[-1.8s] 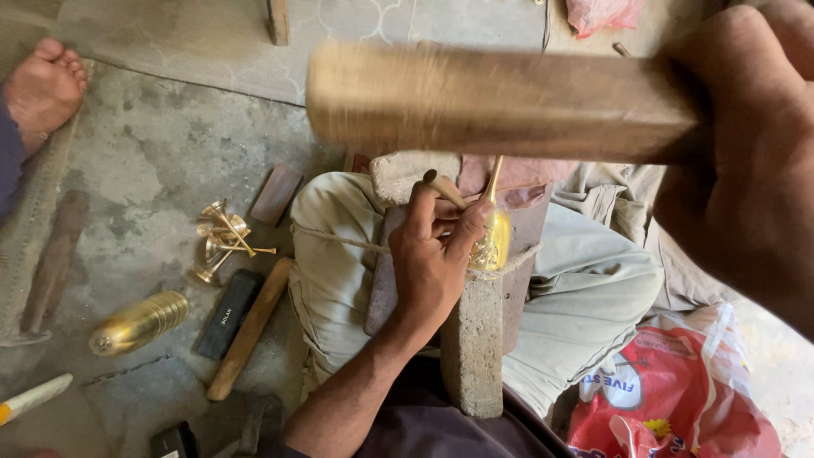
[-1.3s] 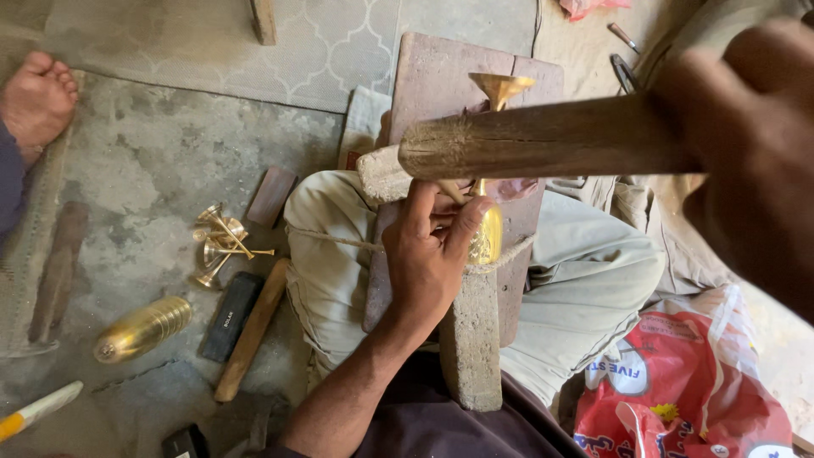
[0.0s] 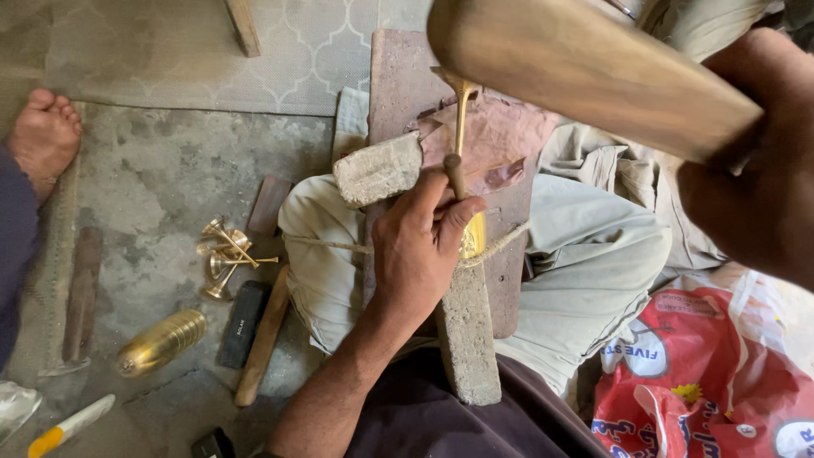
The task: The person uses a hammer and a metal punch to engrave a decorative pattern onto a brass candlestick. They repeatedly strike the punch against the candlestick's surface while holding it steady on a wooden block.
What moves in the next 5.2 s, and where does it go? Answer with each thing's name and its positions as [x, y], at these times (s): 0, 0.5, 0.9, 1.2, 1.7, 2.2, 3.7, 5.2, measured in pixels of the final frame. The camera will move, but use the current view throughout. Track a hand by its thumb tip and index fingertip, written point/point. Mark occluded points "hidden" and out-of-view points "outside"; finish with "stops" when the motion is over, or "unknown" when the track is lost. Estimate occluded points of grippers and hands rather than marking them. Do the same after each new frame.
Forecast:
wooden mallet stick: [623, 79] [606, 144] [593, 147] [633, 111] [614, 140] [674, 91] [594, 182] [583, 202]
metal punch: [455, 177] [467, 188] [480, 188] [489, 182] [470, 196] [450, 205] [489, 216] hidden
left hand: [483, 202]/[459, 187] [487, 204]/[462, 196] [491, 209]/[475, 180] [496, 215]/[481, 182] [489, 219]/[474, 189] [484, 221]/[465, 211] [500, 231]/[486, 205] [502, 248]/[499, 213]
right hand: [705, 141]/[692, 89] [729, 163]/[701, 115] [660, 152]/[673, 100] [668, 158]/[672, 130] [668, 167]/[682, 128] [665, 146]/[686, 99] [636, 195]/[643, 166] [638, 213]/[640, 194]

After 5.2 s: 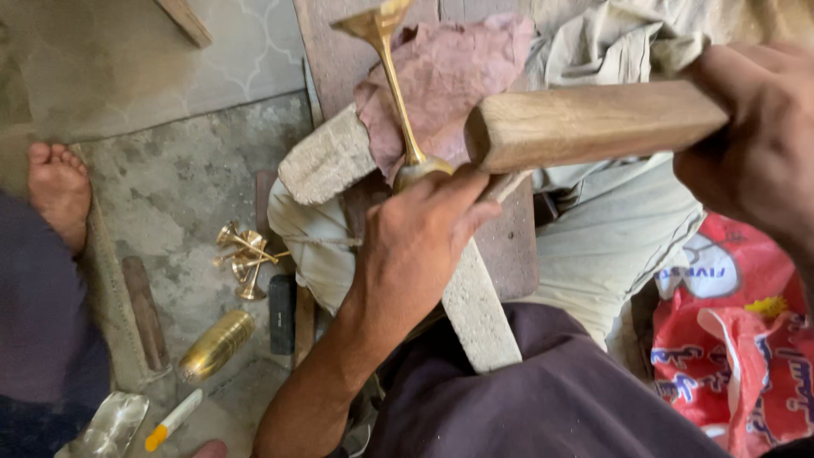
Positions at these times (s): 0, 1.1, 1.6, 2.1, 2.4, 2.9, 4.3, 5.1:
wooden mallet stick: [610, 122] [746, 201] [648, 146] [777, 128] outside [777, 146] [740, 179] [440, 122]
metal punch: hidden [427, 178] [503, 185] [509, 197] [507, 190] [524, 194] [495, 223] [375, 231]
engraved goblet-shaped brass candlestick: [420, 165] [420, 165] [420, 165] [420, 165] [420, 165] [420, 165] [420, 165] [409, 199]
left hand: [499, 210]/[488, 168] [457, 203]/[427, 161] [484, 213]/[500, 166] [466, 208]/[508, 185] [496, 224]/[492, 185] [473, 200]/[520, 179] [473, 227]/[500, 204] [393, 245]/[379, 231]
right hand: [694, 120]/[691, 94] [674, 216]/[706, 200] [723, 203]/[725, 154] [697, 222]/[731, 173] [743, 216]/[778, 179] [723, 209]/[746, 190] [744, 205]/[770, 182] [431, 207]/[436, 138]

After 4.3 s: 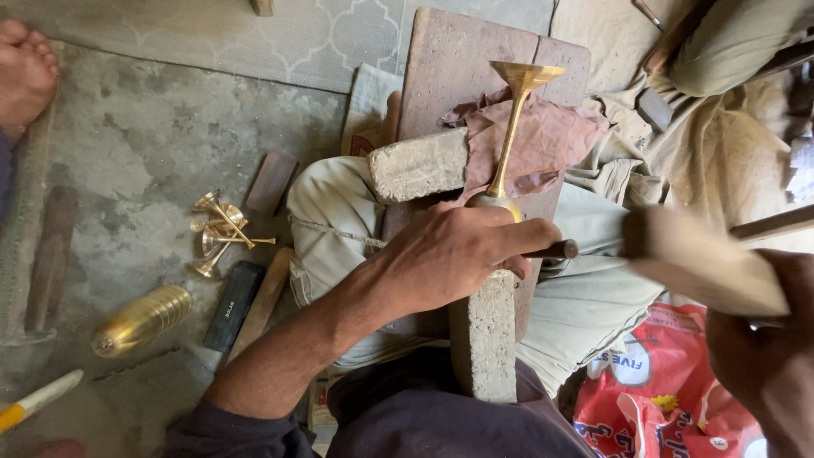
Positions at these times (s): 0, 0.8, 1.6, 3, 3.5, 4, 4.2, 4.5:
wooden mallet stick: [712, 267] [520, 153] [698, 101] [598, 96] [574, 121] [587, 133] [568, 175] [573, 153]
metal punch: [551, 251] [428, 229] [505, 202] [485, 191] [488, 188] [486, 193] stops
engraved goblet-shaped brass candlestick: [495, 200] [482, 210] [501, 226] stops
left hand: [521, 250]/[568, 235] [443, 248]/[429, 231] [524, 216]/[516, 181] [506, 215]/[498, 182] [507, 211]/[499, 180] [506, 215]/[498, 187] [504, 219]/[489, 203] [503, 220]/[495, 190]
right hand: [712, 287]/[733, 274] [494, 222]/[500, 165] [648, 230]/[693, 176] [663, 184]/[675, 154] [662, 189]/[665, 156] [675, 183]/[674, 148] [658, 196]/[664, 170] [663, 201]/[662, 161]

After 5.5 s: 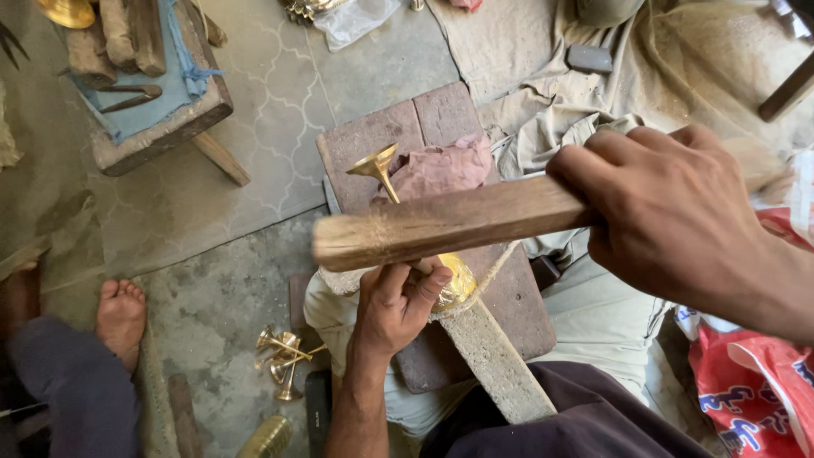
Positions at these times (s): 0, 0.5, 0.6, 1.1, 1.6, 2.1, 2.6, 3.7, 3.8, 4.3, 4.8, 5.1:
wooden mallet stick: [502, 211] [546, 204] [594, 133] [532, 89] [459, 154] [436, 153] [439, 161] [383, 157] [429, 193] [415, 87] [355, 117] [373, 96]
metal punch: [424, 266] [367, 247] [367, 236] [407, 233] [413, 230] [417, 232] [424, 234] [425, 241] [420, 249] stops
left hand: [448, 270]/[436, 254] [392, 252]/[394, 241] [405, 253]/[383, 229] [437, 247]/[420, 218] [440, 249]/[427, 220] [441, 251]/[432, 229] [449, 253]/[438, 247] [448, 258]/[433, 237] [445, 263]/[429, 226] [441, 262]/[431, 243] stops
right hand: [590, 200]/[570, 170] [588, 239]/[607, 200] [586, 238]/[630, 221] [594, 172]/[601, 95] [578, 150]/[544, 101] [566, 153]/[534, 105] [558, 153]/[528, 111] [535, 178]/[512, 115] [572, 179]/[547, 148] [537, 166]/[532, 130] [503, 154]/[496, 75] [509, 129]/[503, 77]

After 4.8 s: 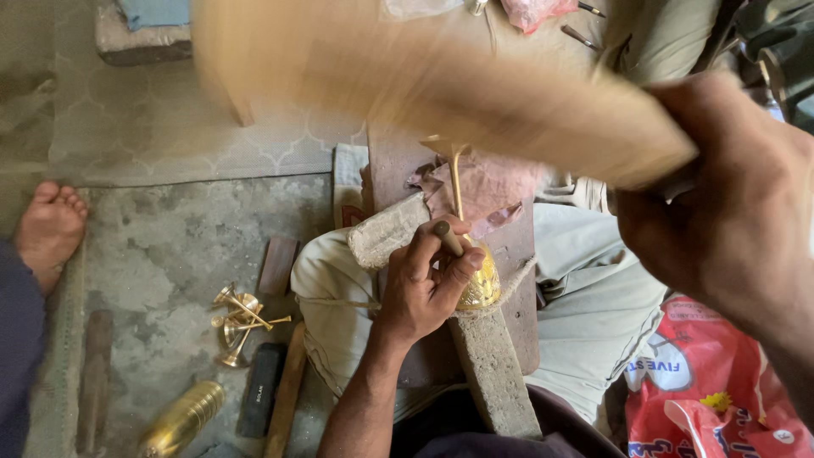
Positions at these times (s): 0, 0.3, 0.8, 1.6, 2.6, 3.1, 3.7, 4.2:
wooden mallet stick: [471, 87] [499, 72] [488, 203] [504, 214] [644, 224] [673, 160] [582, 82] [539, 124]
metal punch: [449, 239] [448, 240] [450, 250] [450, 260] [391, 238] [501, 196] stops
left hand: [479, 256]/[468, 238] [477, 256]/[464, 236] [478, 259]/[466, 255] [474, 258]/[465, 250] [427, 246]/[402, 221] [523, 220]/[503, 196] [524, 224]/[509, 199] [516, 227]/[498, 198]
right hand: [614, 163]/[639, 89] [627, 142]/[648, 93] [606, 192]/[599, 153] [612, 192]/[597, 167] [608, 276]/[620, 281] [637, 249]/[658, 232] [624, 169]/[634, 126] [606, 178]/[610, 148]

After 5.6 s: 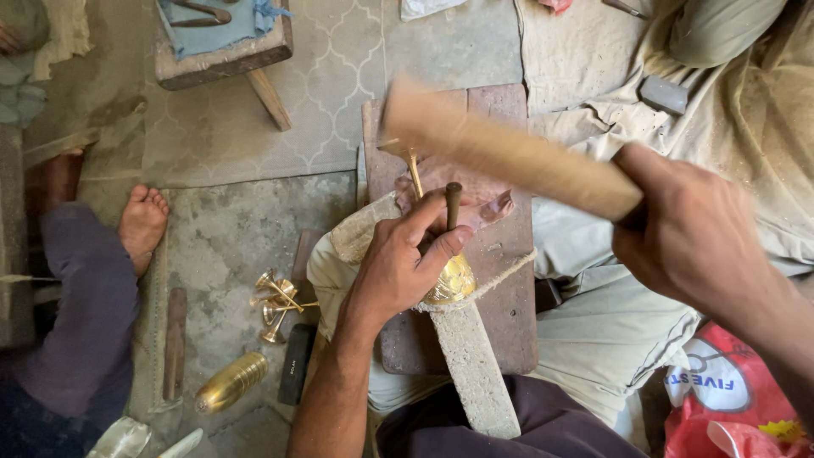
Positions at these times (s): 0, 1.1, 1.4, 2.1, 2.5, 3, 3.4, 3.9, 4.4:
wooden mallet stick: [521, 155] [641, 251] [656, 224] [678, 252] [689, 151] [657, 96] [658, 90] [636, 115] [537, 194]
metal punch: [453, 206] [349, 279] [398, 260] [378, 257] [418, 241] [471, 245] [477, 239] [473, 239] [471, 242]
left hand: [467, 234]/[462, 203] [376, 288]/[367, 279] [422, 281]/[395, 265] [408, 275]/[397, 267] [439, 267]/[422, 250] [463, 273]/[463, 233] [461, 265]/[465, 235] stops
right hand: [630, 214]/[630, 188] [605, 301]/[624, 300] [617, 266]/[625, 271] [631, 294]/[641, 298] [635, 259]/[663, 228] [612, 244]/[646, 202] [605, 244]/[638, 203] [603, 228]/[632, 199] [621, 209]/[626, 182]

